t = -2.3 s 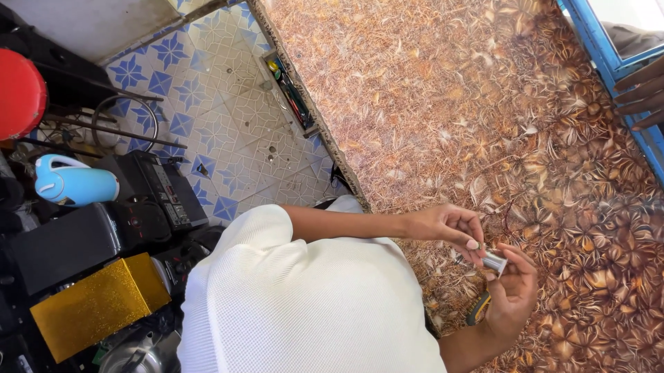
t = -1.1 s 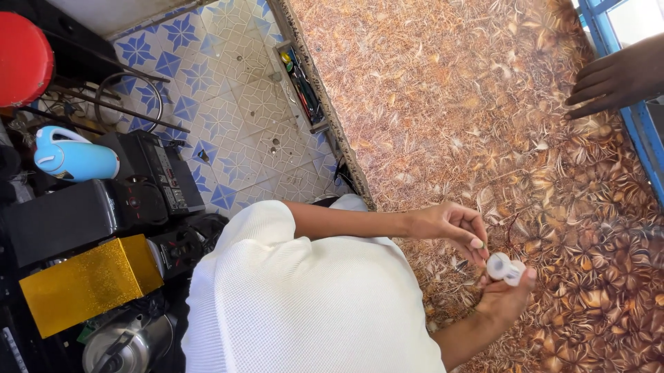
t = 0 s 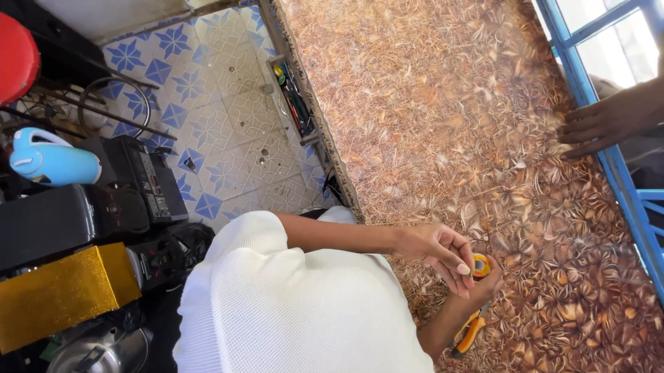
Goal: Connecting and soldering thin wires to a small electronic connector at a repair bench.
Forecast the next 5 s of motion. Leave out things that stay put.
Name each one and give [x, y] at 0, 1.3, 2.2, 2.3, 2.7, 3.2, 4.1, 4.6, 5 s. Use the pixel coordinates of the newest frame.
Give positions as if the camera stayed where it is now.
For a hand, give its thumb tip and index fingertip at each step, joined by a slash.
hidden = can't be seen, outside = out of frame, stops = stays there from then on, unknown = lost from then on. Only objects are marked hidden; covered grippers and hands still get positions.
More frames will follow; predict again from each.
small brass connector with thin wires: [469, 275] [492, 284] [492, 290] stops
left hand: [464, 269]/[474, 271] [484, 279]/[491, 279] [486, 281]/[492, 284] [484, 283]/[492, 286] [483, 286]/[493, 289] stops
right hand: [480, 264]/[487, 261] [485, 280]/[492, 290] [508, 297]/[498, 301] [509, 299]/[499, 301] [511, 302]/[506, 306] [516, 302]/[515, 307] [504, 306]/[505, 307] [507, 306]/[505, 308] [514, 305]/[515, 307]

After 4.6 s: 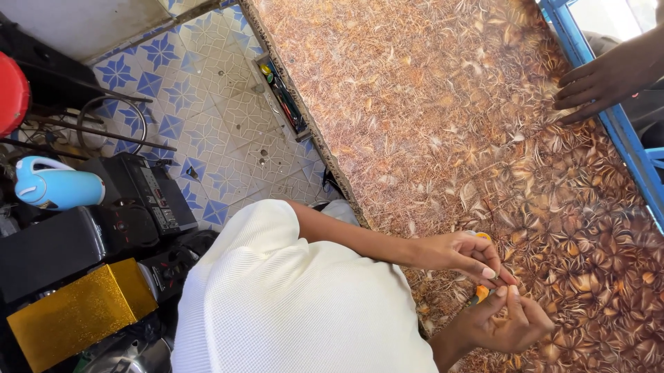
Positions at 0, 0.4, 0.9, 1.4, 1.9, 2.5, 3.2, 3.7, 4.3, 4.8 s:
small brass connector with thin wires: [496, 279] [495, 278] [495, 277] [494, 275] [494, 276] [493, 279] [519, 292] [510, 307] [502, 300] [502, 303]
left hand: [489, 274]/[496, 274] [488, 273]/[494, 273] [487, 273]/[496, 275] [486, 270]/[493, 272] [486, 270]/[493, 271] [487, 276]/[493, 277] [528, 293]/[527, 294] [512, 304]/[509, 303] [503, 305]/[500, 299] [498, 298]/[496, 297]
right hand: [511, 289]/[510, 291] [519, 287]/[520, 289] [516, 287]/[518, 289] [510, 302]/[520, 294] [516, 314]/[519, 294] [523, 326]/[520, 301] [503, 294]/[536, 291] [507, 308]/[524, 306] [514, 319]/[533, 322] [500, 303]/[519, 303]

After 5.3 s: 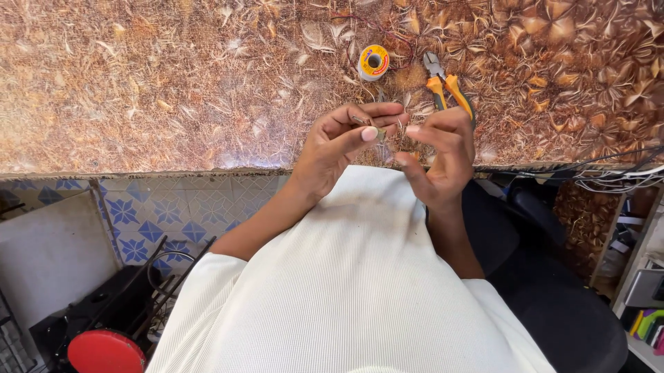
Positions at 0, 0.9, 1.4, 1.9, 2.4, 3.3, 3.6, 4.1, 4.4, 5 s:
left hand: [374, 133]/[377, 129] [376, 133]/[382, 127] [376, 130]/[380, 125] [364, 129]/[365, 125] [369, 131]/[373, 127] [368, 132]/[372, 129] [365, 134]/[370, 129] [370, 137]/[368, 132] [374, 132]/[373, 126] [364, 136]/[361, 133]
right hand: [398, 154]/[410, 127] [395, 124]/[392, 120] [394, 119]/[387, 120] [392, 136]/[405, 118] [374, 140]/[382, 129] [411, 136]/[425, 108] [534, 109]/[540, 92] outside unknown

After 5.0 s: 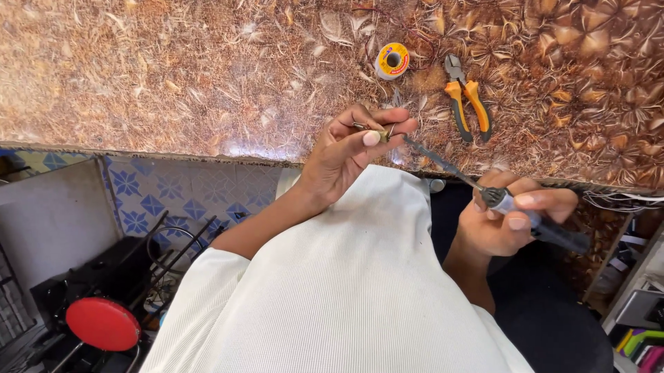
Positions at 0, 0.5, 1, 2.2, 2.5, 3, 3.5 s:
soldering iron: [501, 201] [494, 196] [489, 203] [481, 204] stops
right hand: [518, 215]/[528, 203] [509, 204]/[518, 196] [498, 221]/[508, 209] [486, 222]/[495, 214] [487, 223]/[498, 215] [492, 221]/[501, 212] [489, 220]/[503, 212]

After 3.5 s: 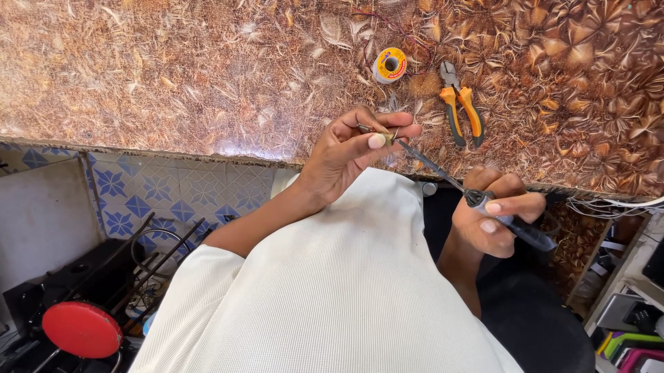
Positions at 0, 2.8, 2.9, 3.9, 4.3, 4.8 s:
small brass connector with thin wires: [388, 138] [362, 84] [367, 89] [377, 100] stops
soldering iron: [480, 201] outside outside [492, 158] stops
left hand: [382, 142]/[377, 135] [354, 95]/[355, 86] [358, 97]/[359, 89] [363, 101]/[374, 94] stops

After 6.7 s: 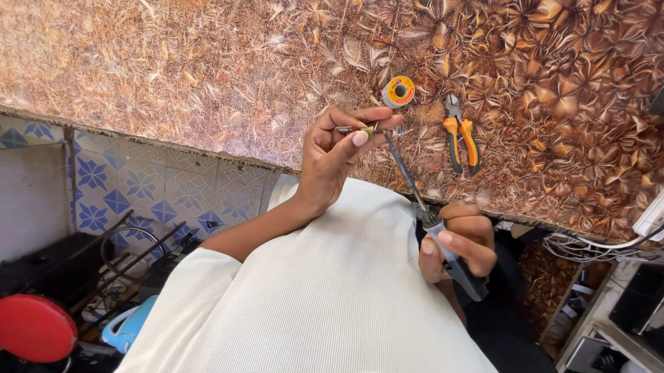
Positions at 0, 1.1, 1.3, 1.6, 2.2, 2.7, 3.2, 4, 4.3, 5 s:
right hand: [426, 240]/[448, 237] [423, 242]/[435, 235] [424, 241]/[437, 235] [425, 242]/[437, 236] [437, 248]/[451, 239] stops

